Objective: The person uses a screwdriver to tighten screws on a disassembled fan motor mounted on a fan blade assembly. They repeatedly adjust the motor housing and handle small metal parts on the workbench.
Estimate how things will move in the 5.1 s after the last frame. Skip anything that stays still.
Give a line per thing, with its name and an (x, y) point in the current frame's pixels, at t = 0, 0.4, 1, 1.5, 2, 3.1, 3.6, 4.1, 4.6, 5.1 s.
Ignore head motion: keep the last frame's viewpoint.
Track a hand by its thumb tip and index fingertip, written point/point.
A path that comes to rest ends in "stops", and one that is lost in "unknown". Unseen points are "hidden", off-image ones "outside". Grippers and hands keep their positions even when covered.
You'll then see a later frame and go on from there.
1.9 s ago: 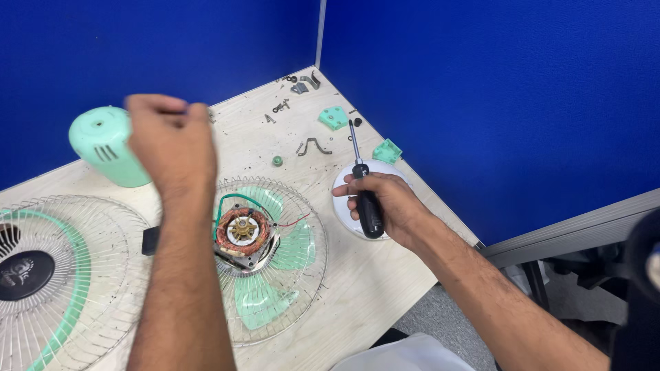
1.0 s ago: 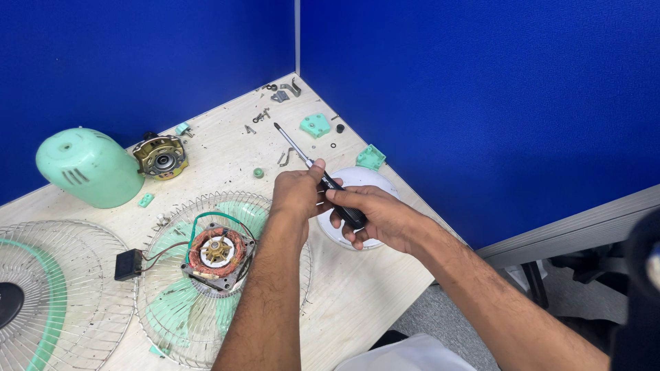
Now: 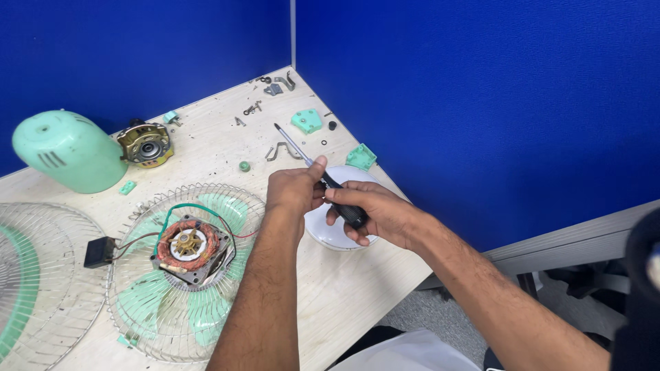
black-handled screwdriver: (322, 176) (322, 163) (295, 155) (287, 147) (293, 147) (324, 185) (291, 185) (293, 179) (257, 198) (243, 216)
small metal screw: (239, 122) (239, 122) (239, 122) (239, 122) (254, 120) (247, 146) (226, 192) (200, 247) (215, 263) (218, 267)
left hand: (321, 160)/(325, 176) (296, 187)/(295, 184) (272, 166)/(277, 169) (272, 160)/(276, 164) (270, 161)/(274, 164) (234, 149)/(236, 144) (164, 215)/(162, 223) (204, 254)/(195, 247) (217, 270)/(213, 261) (219, 276)/(214, 269)
right hand: (334, 190)/(334, 207) (342, 169)/(326, 185) (308, 161)/(307, 172) (302, 156)/(301, 167) (312, 157)/(310, 167) (367, 201)/(347, 208) (339, 185)/(330, 187) (325, 141)/(316, 160) (273, 158)/(271, 174) (254, 175)/(250, 182)

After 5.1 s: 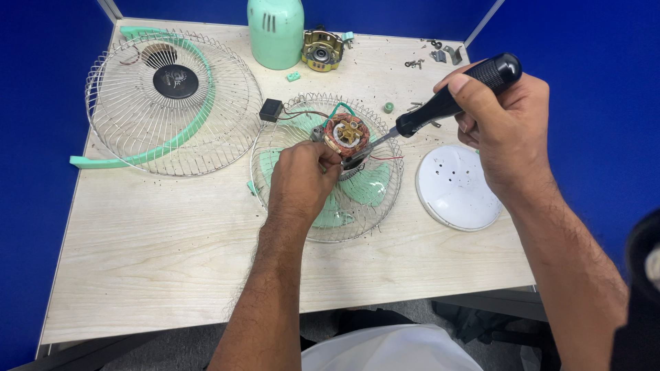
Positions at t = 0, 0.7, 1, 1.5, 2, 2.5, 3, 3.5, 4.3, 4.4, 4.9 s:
black-handled screwdriver: (419, 118) (410, 118) (406, 120) (405, 118) (398, 120) (396, 121) (394, 121) (389, 124) (375, 114) (371, 117) (376, 129)
left hand: (336, 172)/(334, 165) (337, 174)/(334, 162) (337, 174)/(334, 163) (335, 172)/(334, 164) (337, 175)/(325, 160) (339, 178)/(313, 120) stops
right hand: (459, 83)/(444, 91) (445, 81)/(435, 91) (439, 82)/(429, 91) (440, 84)/(430, 91) (427, 87)/(418, 94) (424, 87)/(418, 95) (420, 85)/(416, 100) (410, 109)/(403, 93) (386, 94)/(385, 67) (393, 93)/(380, 69) (381, 100)/(420, 91)

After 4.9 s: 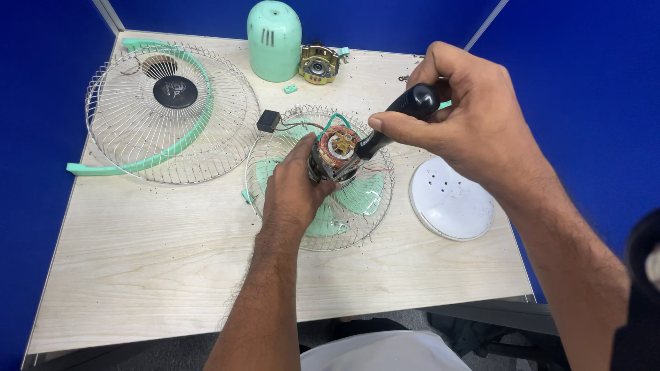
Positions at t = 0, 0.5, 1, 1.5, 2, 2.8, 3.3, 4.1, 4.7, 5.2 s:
black-handled screwdriver: (372, 143) (364, 139) (364, 141) (364, 143) (361, 138) (362, 136) (364, 130) stops
right hand: (377, 116)/(414, 108) (400, 111)/(381, 86) (377, 113)/(375, 78) (386, 110)/(411, 75) (388, 100)/(388, 62) (380, 104)/(392, 70) (387, 100)/(397, 74) (395, 110)/(386, 79) (384, 97)/(389, 82) (388, 84)/(415, 84)

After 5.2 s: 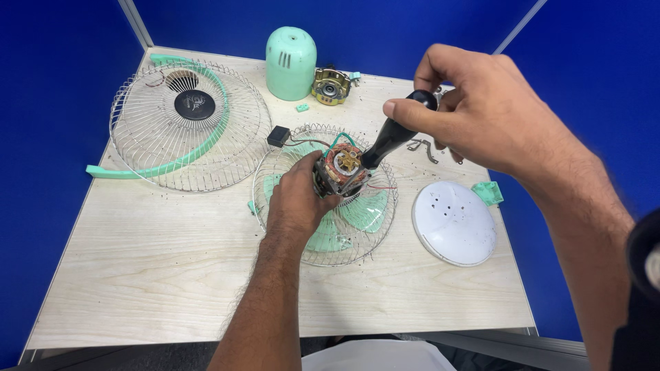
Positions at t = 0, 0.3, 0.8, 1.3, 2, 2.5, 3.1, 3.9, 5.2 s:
right hand: (399, 108)/(425, 109) (395, 137)/(382, 115) (385, 111)/(390, 83) (411, 124)/(447, 119) (401, 95)/(407, 93) (420, 122)/(444, 117) (403, 132)/(414, 107) (418, 114)/(444, 106) (408, 108)/(432, 104)

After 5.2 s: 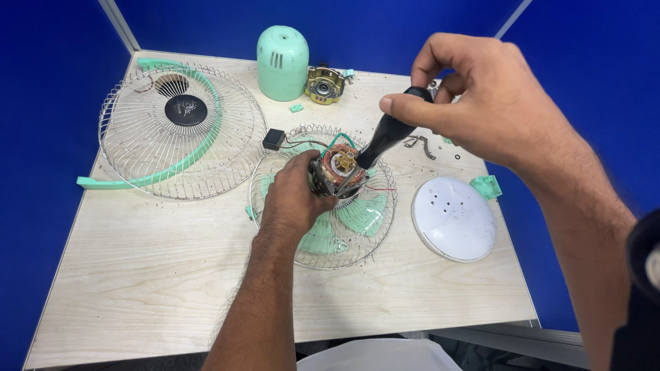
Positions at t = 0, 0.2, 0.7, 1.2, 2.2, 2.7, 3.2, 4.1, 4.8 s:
right hand: (400, 106)/(424, 101) (388, 107)/(382, 104) (389, 96)/(393, 74) (402, 115)/(427, 104) (407, 125)/(380, 95) (402, 118)/(391, 110) (399, 112)/(402, 89) (406, 116)/(388, 90) (415, 110)/(446, 118)

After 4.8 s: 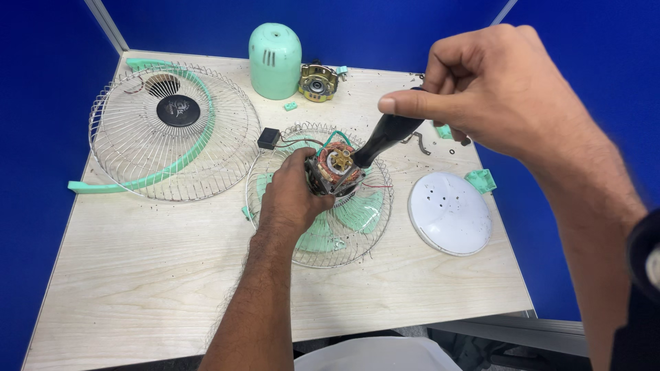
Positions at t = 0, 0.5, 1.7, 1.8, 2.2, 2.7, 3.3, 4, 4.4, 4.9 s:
black-handled screwdriver: (372, 148) (365, 151) (358, 146) (359, 146) (359, 147) (359, 150) (356, 149) (354, 153) (348, 149) (348, 150)
left hand: (334, 207)/(311, 154) (333, 206)/(310, 153) (387, 130)/(378, 102) (387, 136)/(383, 104) (396, 140)/(379, 106) (394, 149)/(379, 104) (386, 150)/(369, 101) (392, 155)/(372, 108) (375, 143)/(364, 102) (375, 141)/(367, 108)
right hand: (412, 106)/(443, 114) (399, 136)/(377, 105) (390, 108)/(372, 82) (391, 109)/(384, 84) (378, 94)/(404, 86) (379, 96)/(407, 91) (387, 98)/(405, 90) (366, 101)/(409, 97) (380, 107)/(366, 87) (375, 115)/(353, 93)

